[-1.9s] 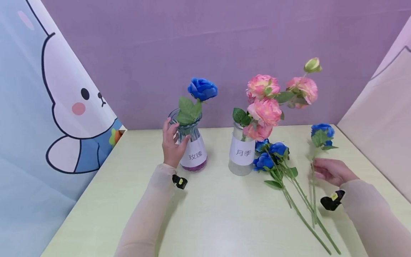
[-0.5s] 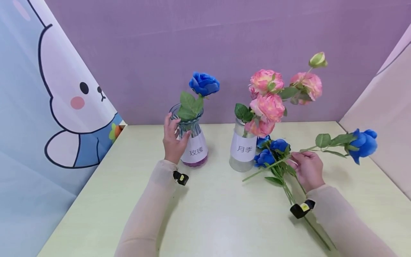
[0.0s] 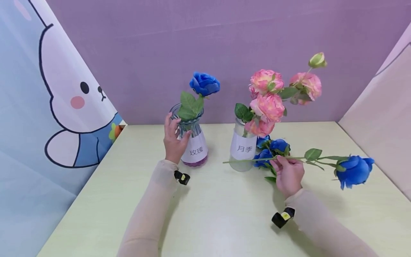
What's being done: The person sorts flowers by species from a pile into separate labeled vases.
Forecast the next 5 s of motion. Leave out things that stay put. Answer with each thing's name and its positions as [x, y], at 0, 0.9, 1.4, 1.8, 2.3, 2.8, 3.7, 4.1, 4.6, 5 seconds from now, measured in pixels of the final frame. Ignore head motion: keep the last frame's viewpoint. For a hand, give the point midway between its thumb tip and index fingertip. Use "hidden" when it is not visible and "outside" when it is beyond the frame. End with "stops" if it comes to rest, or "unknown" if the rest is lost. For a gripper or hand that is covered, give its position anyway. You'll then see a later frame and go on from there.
blue rose: [344, 168] [317, 165] [327, 152] [327, 127] [298, 93] [254, 70] [225, 67] [232, 86] [218, 96] [217, 94]
right hand: [279, 155] [254, 140] [255, 119] [249, 107] [228, 94] [204, 101] [198, 103] [201, 108] [200, 121] [213, 161]

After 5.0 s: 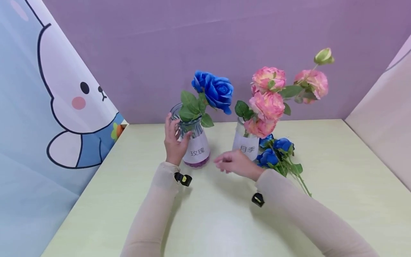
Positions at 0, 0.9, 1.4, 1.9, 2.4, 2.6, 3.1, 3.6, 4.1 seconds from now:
blue rose: [284, 148] [284, 148] [284, 148] [285, 149] [301, 140] [321, 133] [354, 132] [351, 156] [329, 165]
right hand: [215, 163] [311, 182] [303, 189] [300, 191] [302, 174] [307, 166] [303, 159] [289, 157] [265, 152]

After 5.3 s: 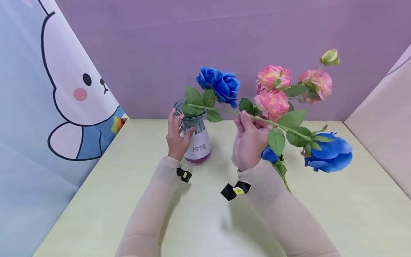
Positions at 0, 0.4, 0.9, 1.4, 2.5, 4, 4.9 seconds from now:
blue rose: [318, 146] [310, 104] [269, 50] [227, 61] [229, 85] [214, 96] [214, 96]
right hand: [250, 112] [231, 100] [210, 93] [196, 103] [206, 102] [276, 168] [282, 173]

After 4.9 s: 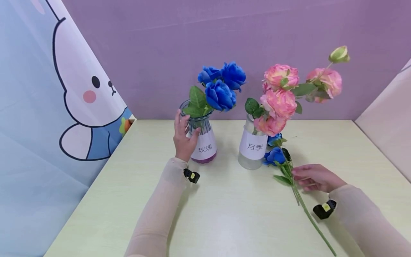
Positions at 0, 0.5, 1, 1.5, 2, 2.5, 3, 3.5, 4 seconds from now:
dark blue rose: [275, 141] [275, 141] [276, 141] [295, 128] [313, 132] [355, 179] [342, 182] [307, 184] [285, 187]
right hand: [290, 174] [287, 177] [286, 179] [288, 169] [289, 159] [283, 158] [274, 156] [244, 153] [229, 148]

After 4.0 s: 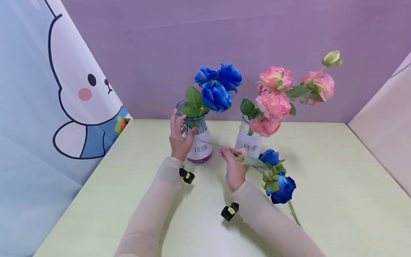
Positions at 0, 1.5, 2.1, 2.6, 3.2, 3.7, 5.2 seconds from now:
dark blue rose: [278, 186] [257, 72] [240, 90] [246, 74] [237, 62] [221, 78] [219, 102]
right hand: [225, 148] [204, 104] [193, 113] [206, 100] [209, 95] [199, 108] [237, 162]

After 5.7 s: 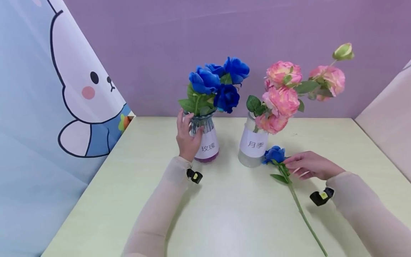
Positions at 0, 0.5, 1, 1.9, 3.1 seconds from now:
blue rose: [275, 156] [275, 156] [277, 157] [294, 145] [331, 155]
right hand: [283, 165] [285, 168] [281, 171] [288, 157] [305, 146]

